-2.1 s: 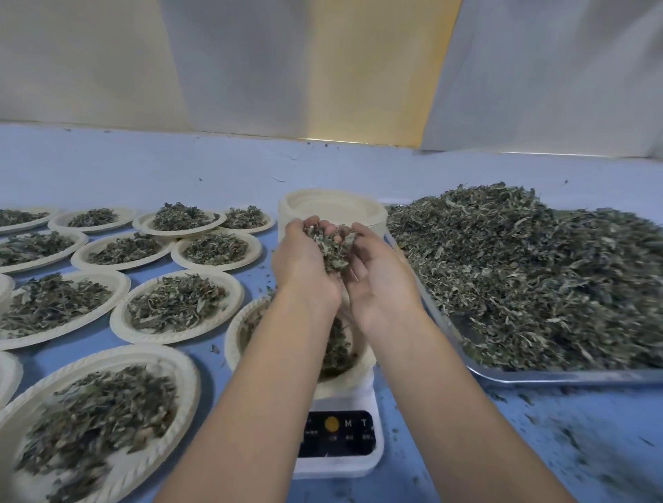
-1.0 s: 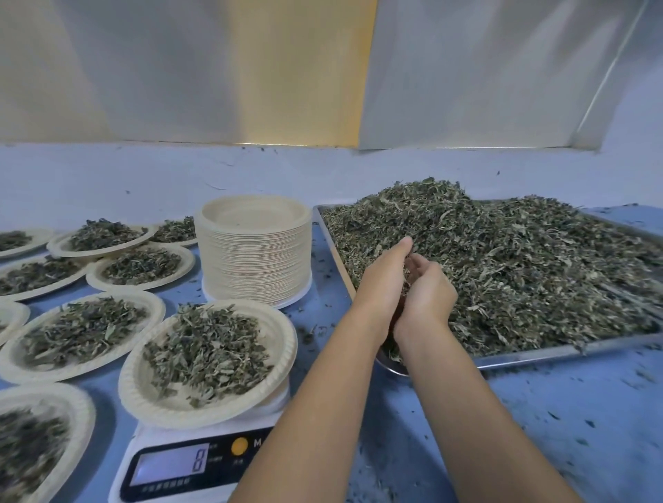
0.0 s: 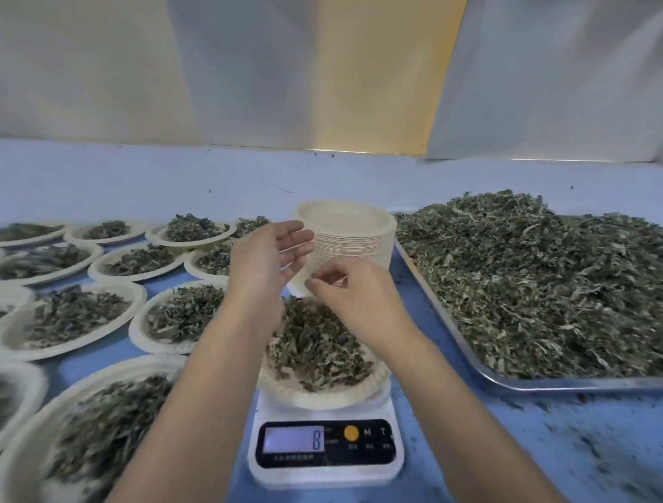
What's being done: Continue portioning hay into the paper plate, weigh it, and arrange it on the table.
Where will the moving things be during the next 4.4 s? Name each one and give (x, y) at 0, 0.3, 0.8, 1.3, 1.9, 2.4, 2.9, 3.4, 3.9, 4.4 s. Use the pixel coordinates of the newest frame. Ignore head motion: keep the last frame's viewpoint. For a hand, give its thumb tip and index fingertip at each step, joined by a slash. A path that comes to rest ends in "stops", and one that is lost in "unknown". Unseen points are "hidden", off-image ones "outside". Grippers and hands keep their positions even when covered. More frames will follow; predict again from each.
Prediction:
small tuft of hay: hidden (305, 309) (331, 305) (328, 264) (315, 278) (276, 273) (269, 280) (262, 280) (307, 288) (286, 280)
left hand: (284, 229)/(302, 224) (262, 242)/(280, 236) (269, 247)/(287, 240) (302, 239)/(333, 246) (310, 256)/(332, 248) (275, 256)/(284, 254) (270, 261)/(278, 259) (260, 263)/(269, 259) (305, 257)/(322, 261) (284, 262)/(293, 258)
right hand: (305, 279)/(309, 281) (274, 322)/(292, 298) (316, 317)/(309, 314) (318, 255)/(318, 240) (302, 264)/(303, 262) (327, 266)/(313, 254) (304, 306)/(312, 308) (322, 292)/(316, 294) (313, 272)/(305, 265) (325, 258)/(310, 256)

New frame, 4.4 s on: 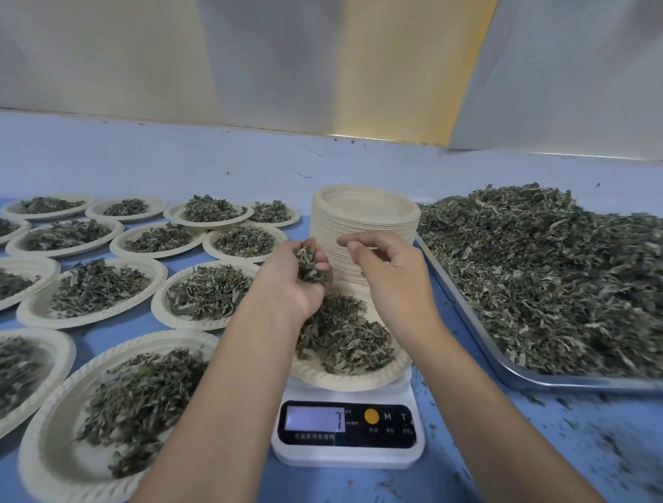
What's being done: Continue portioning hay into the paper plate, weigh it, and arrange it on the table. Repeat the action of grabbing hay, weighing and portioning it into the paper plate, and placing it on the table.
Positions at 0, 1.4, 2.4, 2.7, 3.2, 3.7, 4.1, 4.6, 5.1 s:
paper plate filled with hay: (344, 337) (344, 337) (344, 337) (344, 337) (342, 335) (288, 308) (190, 248) (167, 247) (163, 248)
left hand: (307, 245)/(318, 241) (509, 245)/(544, 266) (348, 238)/(373, 237) (271, 246)/(291, 235) (286, 288)/(292, 266) (246, 277)/(256, 253) (131, 242)/(139, 222) (107, 241)/(108, 245) (105, 227)/(113, 229)
right hand: (351, 242)/(337, 239) (542, 279)/(532, 254) (418, 268)/(406, 255) (407, 275)/(392, 261) (400, 283)/(386, 265) (351, 268)/(333, 251) (257, 241)/(251, 252) (226, 236)/(234, 241) (226, 238)/(226, 244)

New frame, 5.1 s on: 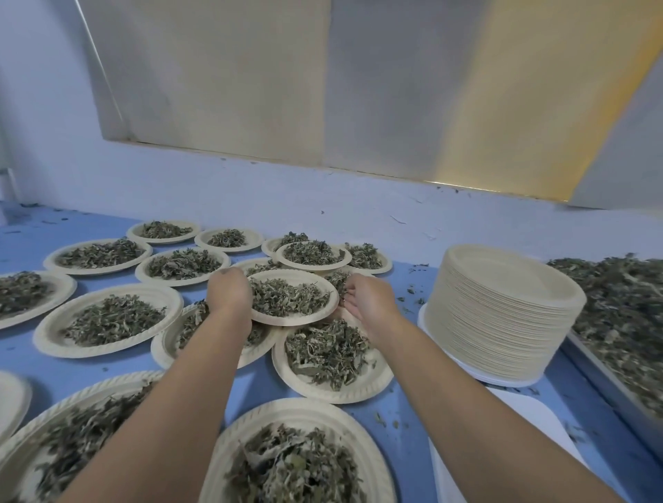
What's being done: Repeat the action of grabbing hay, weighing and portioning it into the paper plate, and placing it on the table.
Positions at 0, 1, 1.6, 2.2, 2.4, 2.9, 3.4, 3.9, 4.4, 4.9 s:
beige paper plate: (514, 276) (514, 276) (523, 273) (558, 320) (561, 348) (541, 454) (548, 466) (575, 479) stops
left hand: (235, 269)/(236, 269) (459, 294)/(485, 279) (457, 304)/(481, 288) (455, 307)/(465, 323) (463, 325)/(471, 343) (443, 391)/(437, 400) (427, 389)/(427, 400) (566, 331)/(589, 348) outside (649, 347)/outside
right hand: (347, 292)/(342, 296) (517, 283)/(501, 290) (518, 284)/(494, 272) (532, 341)/(527, 323) (620, 321)/(618, 293) (573, 395)/(575, 418) (570, 395)/(620, 439) outside outside (642, 427)/(613, 357)

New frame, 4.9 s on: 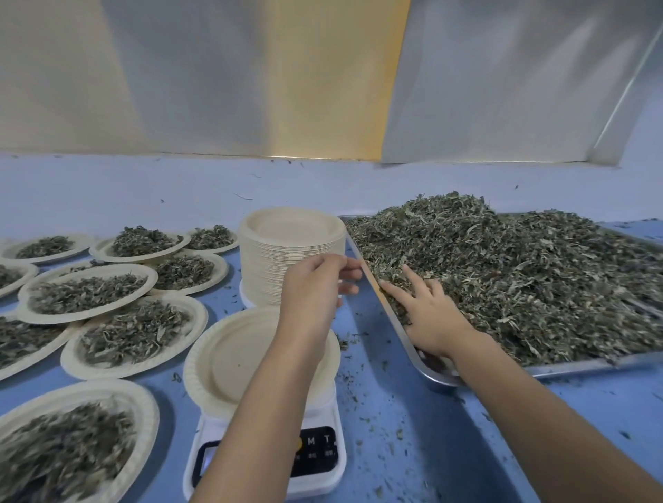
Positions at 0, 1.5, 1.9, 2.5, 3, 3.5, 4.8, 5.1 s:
handful of hay: hidden (253, 305) (260, 325) (258, 344) (261, 352) stops
left hand: (339, 258)/(361, 264) (251, 266)/(266, 276) (255, 313)/(268, 305) (261, 302)/(271, 300) (228, 259)/(253, 267) (235, 260)/(259, 265) (373, 261)/(397, 267) (367, 267)/(391, 272)
right hand: (401, 321)/(382, 275) (262, 317)/(235, 280) (242, 337)/(247, 270) (274, 315)/(271, 298) (281, 292)/(270, 285) (290, 298)/(271, 292) (402, 299)/(395, 281) (391, 300)/(391, 299)

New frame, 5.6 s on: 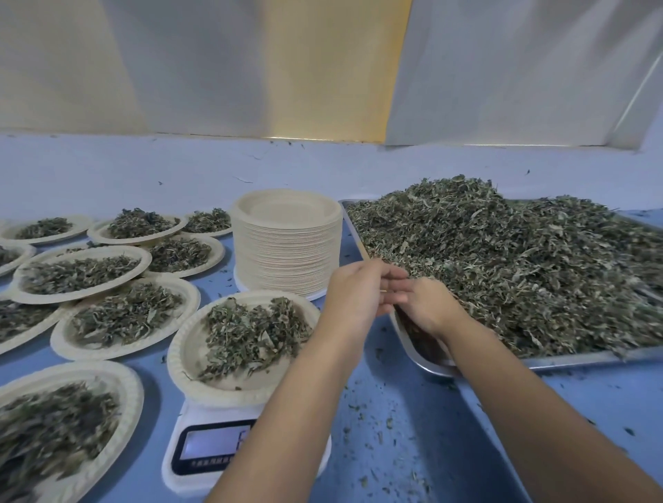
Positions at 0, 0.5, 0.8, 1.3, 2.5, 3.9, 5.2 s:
pinch of hay: hidden hidden hidden hidden (255, 280) (251, 273) (365, 259)
left hand: (388, 267)/(412, 274) (372, 262)/(398, 266) (364, 258)/(387, 265) (352, 261)/(377, 265) (197, 239)/(221, 233) (241, 245)/(266, 240) (365, 250)/(375, 243)
right hand: (399, 293)/(395, 303) (397, 296)/(382, 281) (403, 299)/(375, 287) (415, 302)/(384, 296) (251, 287)/(231, 270) (251, 268)/(231, 251) (392, 236)/(377, 215)

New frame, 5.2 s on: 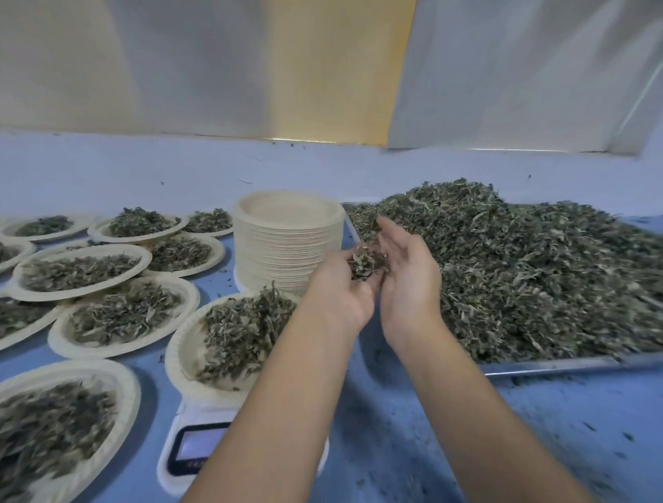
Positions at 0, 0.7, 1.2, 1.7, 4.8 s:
left hand: (366, 252)/(377, 245) (425, 253)/(439, 255) (362, 264)/(381, 250) (193, 262)/(212, 246) (99, 234)/(114, 217)
right hand: (394, 238)/(379, 217) (437, 284)/(439, 256) (389, 261)/(386, 238) (316, 282)/(298, 262) (150, 286)/(134, 304)

